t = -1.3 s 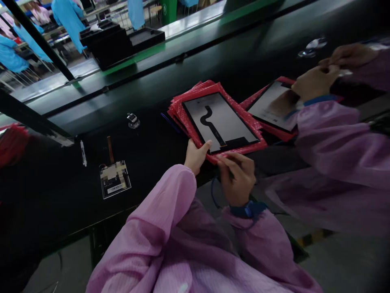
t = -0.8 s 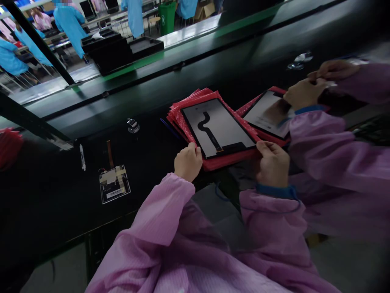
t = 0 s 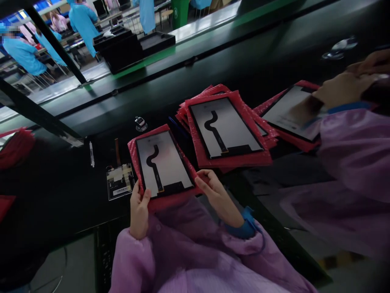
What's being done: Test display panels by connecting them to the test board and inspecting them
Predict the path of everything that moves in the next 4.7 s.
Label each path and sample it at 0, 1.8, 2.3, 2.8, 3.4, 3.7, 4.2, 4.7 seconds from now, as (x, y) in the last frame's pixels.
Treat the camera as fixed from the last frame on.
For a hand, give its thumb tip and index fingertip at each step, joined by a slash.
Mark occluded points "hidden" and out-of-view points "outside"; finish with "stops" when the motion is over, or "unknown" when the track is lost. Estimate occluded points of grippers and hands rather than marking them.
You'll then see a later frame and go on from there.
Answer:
display panel with black flex cable: (162, 164) (167, 194) (192, 181) stops
red bubble-wrap sleeve: (163, 168) (170, 196) (204, 191) stops
orange ribbon cable of the test board: (118, 151) (118, 151) (118, 151) (156, 157) (165, 157) (168, 157) (169, 163) (172, 167)
left hand: (241, 184)/(233, 176) (244, 194)/(244, 190) (214, 154)/(211, 150) (215, 155)/(206, 142) (211, 142)/(214, 147) (214, 142)/(217, 146) (217, 144)/(221, 146) (221, 146)/(226, 152)

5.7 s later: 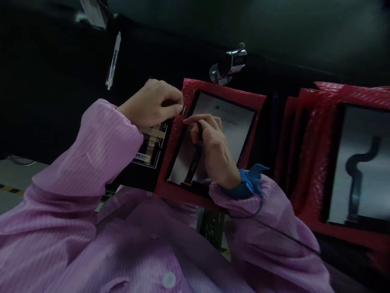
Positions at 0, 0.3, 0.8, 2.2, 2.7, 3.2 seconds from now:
display panel with black flex cable: (211, 146) (211, 147) (212, 148) (216, 145) (217, 142) (194, 148)
orange ribbon cable of the test board: (181, 112) (180, 125) (181, 128) (189, 125) (190, 122) (145, 106)
left hand: (269, 109)/(264, 114) (266, 109)/(263, 114) (269, 121)/(264, 125) (276, 132)/(267, 135) (275, 131)/(265, 133) (249, 155)/(247, 142)
right hand: (295, 129)/(280, 145) (279, 135)/(280, 145) (276, 135)/(275, 145) (277, 135)/(275, 141) (275, 138)/(273, 142) (322, 103)/(298, 111)

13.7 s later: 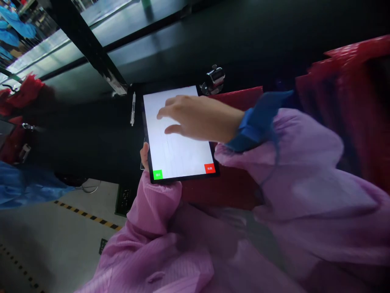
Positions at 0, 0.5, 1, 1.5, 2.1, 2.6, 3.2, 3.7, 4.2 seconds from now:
display panel with black flex cable: (179, 140) (183, 129) (207, 116) (234, 122) (226, 124) (212, 117) (237, 117) (210, 131) (210, 142)
orange ribbon cable of the test board: hidden hidden hidden (183, 99) (183, 99) (183, 99) (183, 99) (183, 99) (165, 116)
left hand: (237, 142)/(256, 131) (245, 140)/(260, 140) (287, 134)/(282, 103) (258, 172)/(266, 165) (264, 172)/(261, 157) (268, 176)/(258, 153) (271, 179)/(274, 162) (270, 182)/(274, 163) (265, 116)/(269, 115)
right hand: (257, 129)/(250, 121) (277, 95)/(265, 74) (321, 53)/(308, 53) (318, 59)/(310, 58) (320, 48)/(312, 52) (318, 52)/(336, 11) (378, 72)/outside (334, 104)/(347, 76) (273, 131)/(271, 139)

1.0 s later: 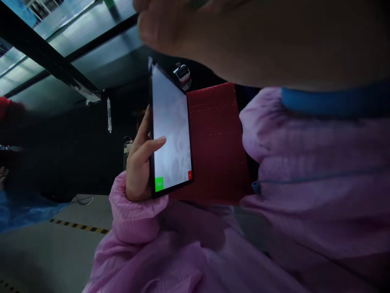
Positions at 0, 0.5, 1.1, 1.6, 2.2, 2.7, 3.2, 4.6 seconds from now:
display panel with black flex cable: (172, 134) (207, 133) (199, 137) (182, 132) (208, 129) (187, 144) (187, 157) (187, 157)
orange ribbon cable of the test board: hidden (145, 120) (145, 120) (145, 120) (145, 120) (145, 120) (129, 140) (122, 126)
left hand: (254, 141)/(247, 110) (239, 179)/(246, 170) (249, 175)/(245, 161) (253, 178)/(241, 158) (258, 181)/(258, 163) (256, 184)/(257, 166) (238, 123)/(244, 119) (218, 120)/(209, 111)
right hand: (270, 60)/(263, 58) (274, 63)/(270, 61) (272, 54)/(270, 56) (271, 58)/(282, 16) (328, 70)/(335, 29) (302, 101)/(309, 73) (248, 136)/(249, 143) (280, 104)/(276, 104)

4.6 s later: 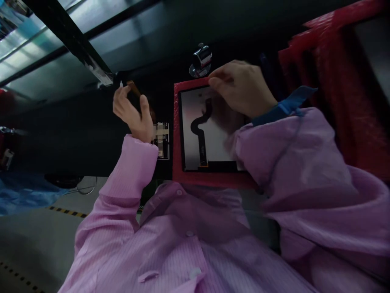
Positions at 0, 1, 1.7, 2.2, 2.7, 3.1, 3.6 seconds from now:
display panel with black flex cable: (210, 132) (191, 120) (130, 117) (91, 116) stops
red bubble-wrap sleeve: (210, 135) (195, 123) (132, 121) (93, 120) stops
display panel on red bubble-wrap sleeve: (377, 73) (377, 73) (377, 73) (377, 73) (377, 73) (335, 55) (269, 121)
orange ribbon cable of the test board: (137, 94) (122, 93) stops
left hand: (234, 98)/(225, 90) (284, 163)/(268, 144) unknown
right hand: (298, 86)/(293, 88) (333, 48)/(334, 54) (278, 100)/(274, 101) (278, 100)/(274, 101) (303, 123)/(294, 115) outside (345, 196)/(337, 188)

